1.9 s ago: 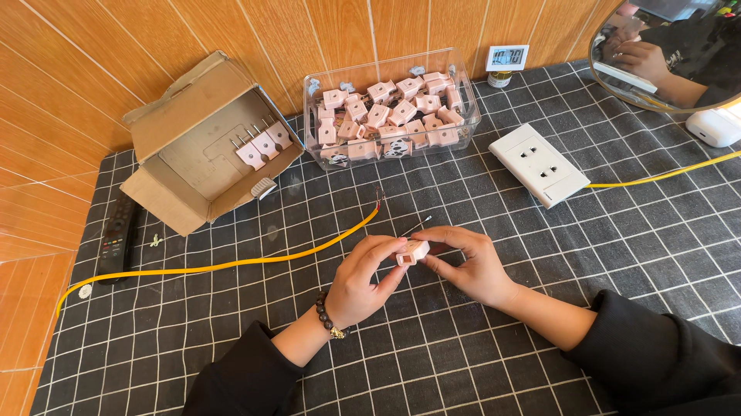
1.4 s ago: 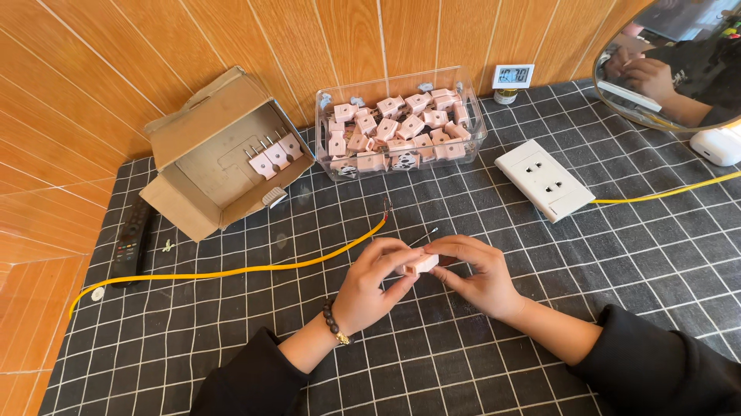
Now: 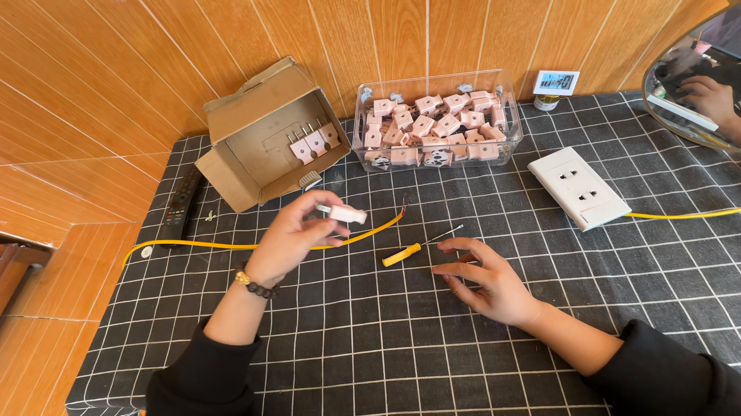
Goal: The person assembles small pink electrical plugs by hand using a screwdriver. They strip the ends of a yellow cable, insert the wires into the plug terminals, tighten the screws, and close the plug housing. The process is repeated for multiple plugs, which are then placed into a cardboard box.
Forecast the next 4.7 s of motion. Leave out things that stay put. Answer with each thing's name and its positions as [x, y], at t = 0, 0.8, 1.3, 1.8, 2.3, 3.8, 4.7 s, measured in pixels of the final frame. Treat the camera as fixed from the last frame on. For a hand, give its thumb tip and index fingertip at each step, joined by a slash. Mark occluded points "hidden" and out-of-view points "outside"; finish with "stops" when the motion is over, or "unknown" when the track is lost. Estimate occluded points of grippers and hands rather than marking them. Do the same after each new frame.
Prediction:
pink two-pin plug: [346, 215] [289, 163] stops
left hand: [333, 224]/[342, 201] [295, 165]/[292, 146] [286, 151]/[282, 135] [274, 158]/[258, 134] [298, 145]/[295, 142] [404, 102]/[386, 117] [426, 112]/[424, 105]
right hand: [447, 274]/[437, 270] [449, 272]/[438, 263] [448, 273]/[437, 263] [447, 274]/[437, 263] [447, 275]/[436, 265] [442, 284]/[435, 282] [442, 289]/[433, 284]

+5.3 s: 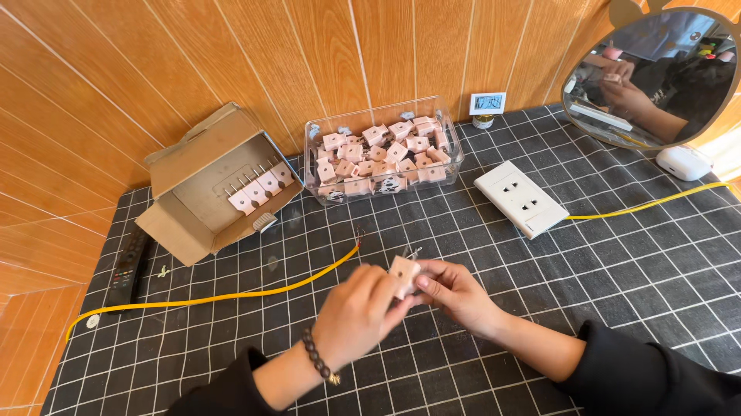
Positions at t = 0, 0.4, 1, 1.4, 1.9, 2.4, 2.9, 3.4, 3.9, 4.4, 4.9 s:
pink plug body: [403, 275] [425, 249] [436, 237] stops
left hand: [412, 297]/[397, 284] [374, 299]/[376, 274] [372, 270]/[372, 257] [378, 278]/[383, 266] [376, 277]/[380, 264] [371, 277]/[381, 265] [372, 271]/[382, 255] [372, 270]/[382, 259] [370, 267]/[379, 259] [367, 265]/[374, 257] [371, 268]/[379, 251]
right hand: [419, 282]/[399, 270] [438, 249]/[423, 229] [451, 233]/[429, 221] [451, 238]/[428, 223] [445, 241]/[434, 223] [446, 247]/[446, 223] [448, 245]/[448, 224] [443, 244]/[442, 226] stops

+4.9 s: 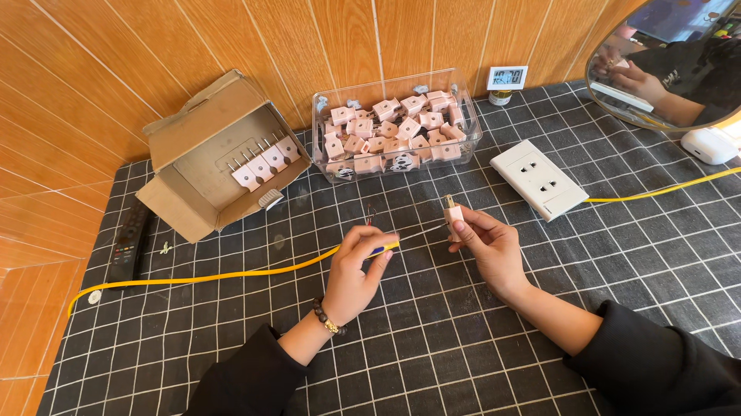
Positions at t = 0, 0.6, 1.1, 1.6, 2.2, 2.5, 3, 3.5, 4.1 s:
pink plug body: [454, 220] [451, 221] [454, 220] [453, 221] [452, 218] [450, 216] [448, 211] [454, 212] [489, 200]
left hand: [385, 246]/[393, 229] [383, 244]/[391, 239] [390, 250]/[396, 229] [382, 243]/[393, 238] [397, 253]/[397, 236] [383, 242]/[390, 237] [380, 239]/[385, 231] [380, 240]/[384, 232] [361, 234]/[364, 224]
right hand: [456, 222]/[454, 206] [452, 224]/[452, 208] [454, 222]/[455, 207] [452, 221]/[454, 207] [452, 220]/[454, 206] [449, 221]/[452, 204] [444, 226]/[453, 201] [451, 230]/[462, 203] [469, 206]/[479, 186]

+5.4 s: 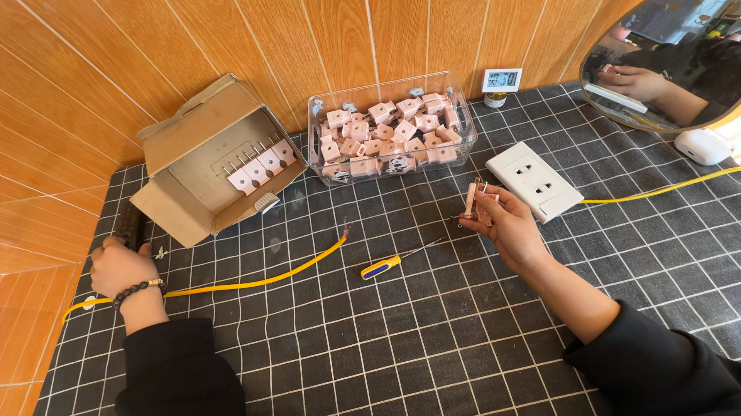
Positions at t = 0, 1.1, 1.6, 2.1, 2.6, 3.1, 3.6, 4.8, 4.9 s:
pink plug body: [484, 205] [481, 212] [482, 215] [473, 210] [476, 208] [485, 191] [479, 193] [474, 183] [474, 183]
pink plug cover half: [470, 199] [469, 209] [435, 244] [435, 244] [435, 244] [435, 244] [435, 244] [463, 224] [478, 205]
yellow-handled screwdriver: [391, 262] [391, 262] [391, 262] [391, 262] [391, 262] [391, 262] [391, 262] [384, 256] [368, 245]
left hand: [150, 238]/[116, 238] [148, 236]/[113, 237] [148, 235]/[113, 237] [148, 236]/[115, 231] [146, 237]/[115, 234] [146, 232]/[116, 234] [128, 200]/[129, 192] [373, 263]/[387, 244] [358, 250]/[372, 224]
right hand: [479, 193]/[472, 193] [477, 193]/[473, 197] [475, 197]/[469, 191] [467, 205]/[460, 193] [470, 203]/[468, 186] [482, 191]/[471, 183] [473, 205]/[506, 164] [480, 220]/[471, 222] [485, 216]/[477, 209]

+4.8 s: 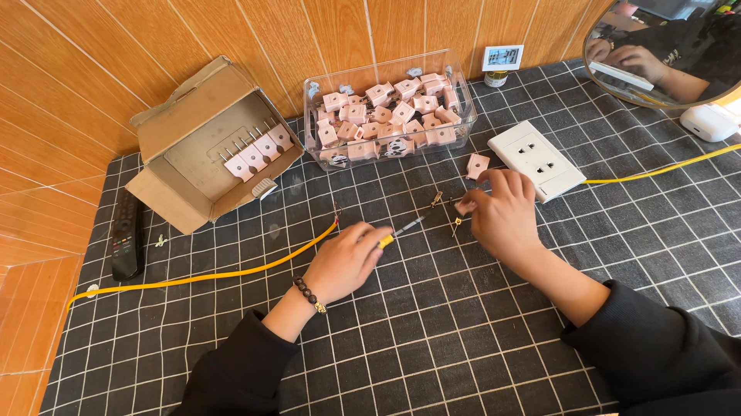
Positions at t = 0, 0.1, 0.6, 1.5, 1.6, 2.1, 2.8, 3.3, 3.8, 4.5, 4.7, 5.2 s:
pink plug cover half: [465, 207] [481, 188] stops
yellow-handled screwdriver: [386, 240] [370, 230] [351, 219] [384, 233] [384, 233] [384, 234] [384, 234] [382, 234] [381, 237] [384, 243] [377, 239] [378, 241]
metal plug pin: [456, 225] [456, 225] [452, 219] [445, 210] [446, 210] [446, 211] [444, 212] [441, 214] [442, 214] [441, 216] [441, 217] [424, 241]
left hand: [375, 248]/[388, 228] [360, 235]/[373, 209] [338, 213]/[353, 203] [382, 240]/[387, 225] [379, 238]/[386, 229] [375, 237]/[383, 234] [379, 239]/[387, 221] [376, 235]/[384, 227] [379, 235]/[385, 226] [378, 235]/[383, 240] [368, 230]/[377, 239] [366, 231]/[378, 237]
right hand: [482, 203]/[473, 205] [487, 199]/[479, 192] [460, 229]/[455, 228] [451, 205]/[445, 203] [451, 207]/[445, 206] [449, 206]/[443, 207] [445, 208]/[440, 208] [442, 211]/[439, 211] [443, 209]/[439, 211] [442, 212]/[439, 211] [440, 218]/[438, 215] [428, 241]/[426, 236]

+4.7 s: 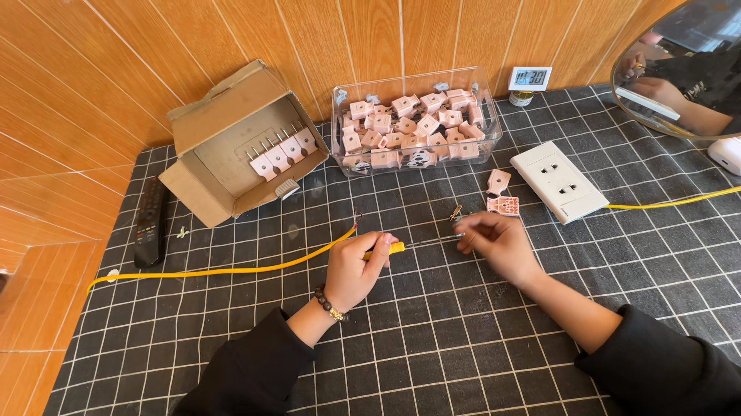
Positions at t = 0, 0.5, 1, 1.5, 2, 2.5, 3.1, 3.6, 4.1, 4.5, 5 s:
metal plug pin: [459, 230] [441, 253] [446, 254] stops
right hand: [458, 231]/[456, 228] [445, 253]/[444, 248] [460, 242]/[452, 222] [471, 234]/[462, 228] [484, 245]/[476, 241] [461, 244]/[449, 224] [463, 242]/[460, 236] [462, 240]/[461, 236] [459, 243]/[455, 241] [465, 239]/[457, 236] [464, 239]/[457, 235]

